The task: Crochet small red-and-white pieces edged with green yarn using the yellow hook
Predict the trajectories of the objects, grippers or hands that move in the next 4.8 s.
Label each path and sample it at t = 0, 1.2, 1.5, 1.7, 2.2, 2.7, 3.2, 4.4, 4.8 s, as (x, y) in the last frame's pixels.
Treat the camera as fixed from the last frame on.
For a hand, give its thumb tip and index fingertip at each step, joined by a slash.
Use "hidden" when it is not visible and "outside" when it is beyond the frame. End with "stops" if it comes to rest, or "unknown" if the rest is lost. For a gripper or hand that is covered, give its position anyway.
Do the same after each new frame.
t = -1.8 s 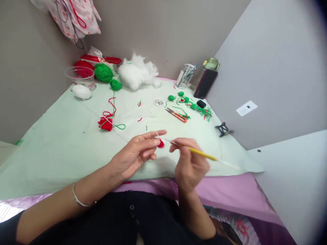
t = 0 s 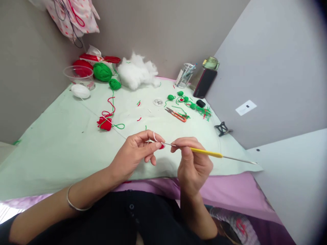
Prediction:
yellow crochet hook: (206, 152) (210, 155) (207, 157) (205, 158) (205, 162) (205, 165) (199, 167) (216, 158) (210, 160)
right hand: (184, 144)/(176, 145) (191, 145)/(183, 143) (186, 149)/(179, 146) (184, 149)/(177, 147) (184, 151)/(175, 148) (183, 153)/(174, 150) (178, 151)/(171, 147) (196, 149)/(188, 148) (189, 151)/(180, 149)

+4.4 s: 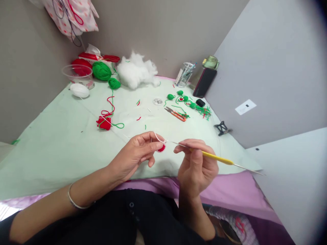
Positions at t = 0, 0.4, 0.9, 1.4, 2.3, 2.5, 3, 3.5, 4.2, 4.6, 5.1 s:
yellow crochet hook: (216, 157) (209, 158) (207, 159) (208, 160) (208, 161) (206, 158) (202, 159) (202, 156) (203, 158) (213, 155) (205, 158)
left hand: (167, 143)/(165, 144) (166, 141)/(164, 144) (167, 141)/(164, 146) (167, 142)/(164, 147) (167, 143)/(162, 151) (165, 144)/(161, 150) (168, 147)/(166, 142) (168, 144)/(165, 146) (171, 149)/(169, 142) (165, 142)/(163, 144) (166, 144)/(163, 145)
right hand: (195, 148)/(187, 147) (188, 150)/(180, 148) (186, 151)/(177, 149) (187, 152)/(178, 149) (187, 152)/(178, 150) (187, 151)/(179, 150) (184, 150)/(177, 147) (184, 149)/(177, 147) (182, 146)/(175, 143) (194, 145)/(186, 143) (183, 147)/(175, 145)

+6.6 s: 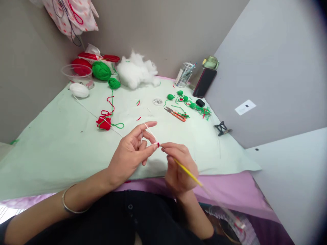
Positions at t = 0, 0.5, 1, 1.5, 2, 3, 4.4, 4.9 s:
yellow crochet hook: (188, 172) (193, 151) (194, 147) (196, 141) (183, 180) (172, 172) (196, 151) (196, 145)
left hand: (162, 147)/(157, 123) (166, 142)/(166, 130) (163, 138)/(165, 131) (165, 143)/(167, 133) (162, 142)/(162, 130) (160, 141)/(160, 127) (167, 144)/(167, 128) (163, 140)/(165, 128)
right hand: (166, 156)/(160, 148) (175, 144)/(167, 143) (178, 141)/(170, 140) (185, 140)/(176, 140) (165, 159)/(161, 152) (160, 149)/(155, 145) (176, 146)/(169, 142) (180, 140)/(174, 139)

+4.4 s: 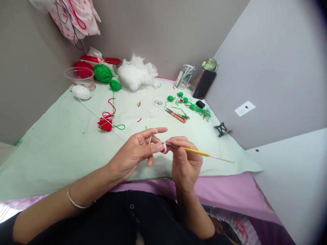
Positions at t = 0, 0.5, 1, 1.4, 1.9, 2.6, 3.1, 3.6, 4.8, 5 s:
yellow crochet hook: (197, 152) (197, 146) (190, 149) (184, 140) (187, 139) (190, 145) (189, 144) (186, 144) (167, 131) (167, 131)
red-and-white crochet piece: (164, 148) (162, 147) (160, 144) (188, 149) (182, 163) (186, 165) (186, 162) (184, 162) (154, 150) (156, 152)
small red yarn bundle: (105, 124) (105, 124) (105, 124) (105, 124) (105, 124) (105, 124) (107, 113) (110, 113) stops
left hand: (168, 145)/(168, 129) (164, 141)/(165, 130) (165, 141)/(163, 127) (152, 151)/(159, 148) (110, 98)/(108, 93) (111, 115)/(99, 117) (107, 63)/(106, 73) (121, 26)/(132, 36) (157, 124)/(154, 127) (152, 125)/(150, 127)
right hand: (177, 147)/(170, 143) (180, 141)/(174, 140) (172, 143)/(166, 141) (191, 133)/(184, 136) (187, 140)/(179, 151) (189, 146)/(183, 152) (188, 145)/(182, 151) (185, 144)/(179, 151) (155, 132)/(149, 130) (156, 133)/(152, 138)

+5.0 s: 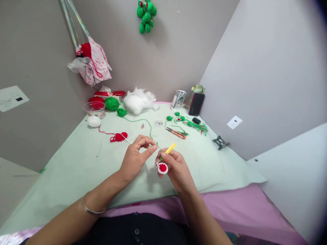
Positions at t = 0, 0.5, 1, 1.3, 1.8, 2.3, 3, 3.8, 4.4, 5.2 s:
yellow crochet hook: (169, 150) (174, 157) (173, 157) (187, 165) (181, 196) (198, 164) (198, 163) (196, 159) (203, 179) (207, 173)
red-and-white crochet piece: (162, 168) (168, 183) (164, 179) (164, 166) (163, 171) (160, 169) (161, 167) (165, 168) stops
left hand: (157, 145)/(155, 147) (152, 136)/(160, 159) (160, 149)/(159, 150) (164, 154)/(164, 144) (169, 164)/(170, 149) (165, 162)/(167, 148) (166, 160)/(167, 150) (167, 165)/(170, 155) stops
right hand: (161, 152)/(158, 157) (163, 163)/(163, 167) (163, 163)/(159, 164) (170, 160)/(168, 158) (170, 170)/(164, 166) (184, 161)/(179, 160) (183, 160)/(179, 159) (187, 159)/(180, 161) (182, 171)/(174, 168) (188, 169)/(179, 167)

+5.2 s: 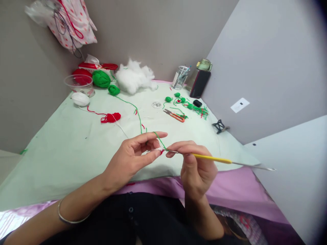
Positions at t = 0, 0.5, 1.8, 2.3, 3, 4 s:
yellow crochet hook: (211, 159) (206, 169) (191, 154) (188, 144) (186, 148) (187, 163)
red-and-white crochet piece: (161, 152) (160, 150) (167, 152) (171, 152) (167, 158) (164, 150)
left hand: (164, 150)/(168, 136) (163, 148)/(165, 134) (166, 147)/(170, 133) (159, 141)/(167, 130) (166, 147)/(172, 129) (158, 146)/(164, 132)
right hand: (187, 153)/(178, 151) (180, 159)/(172, 155) (172, 149)/(168, 147) (175, 145)/(171, 146) (170, 151)/(165, 151) (168, 148)/(167, 143)

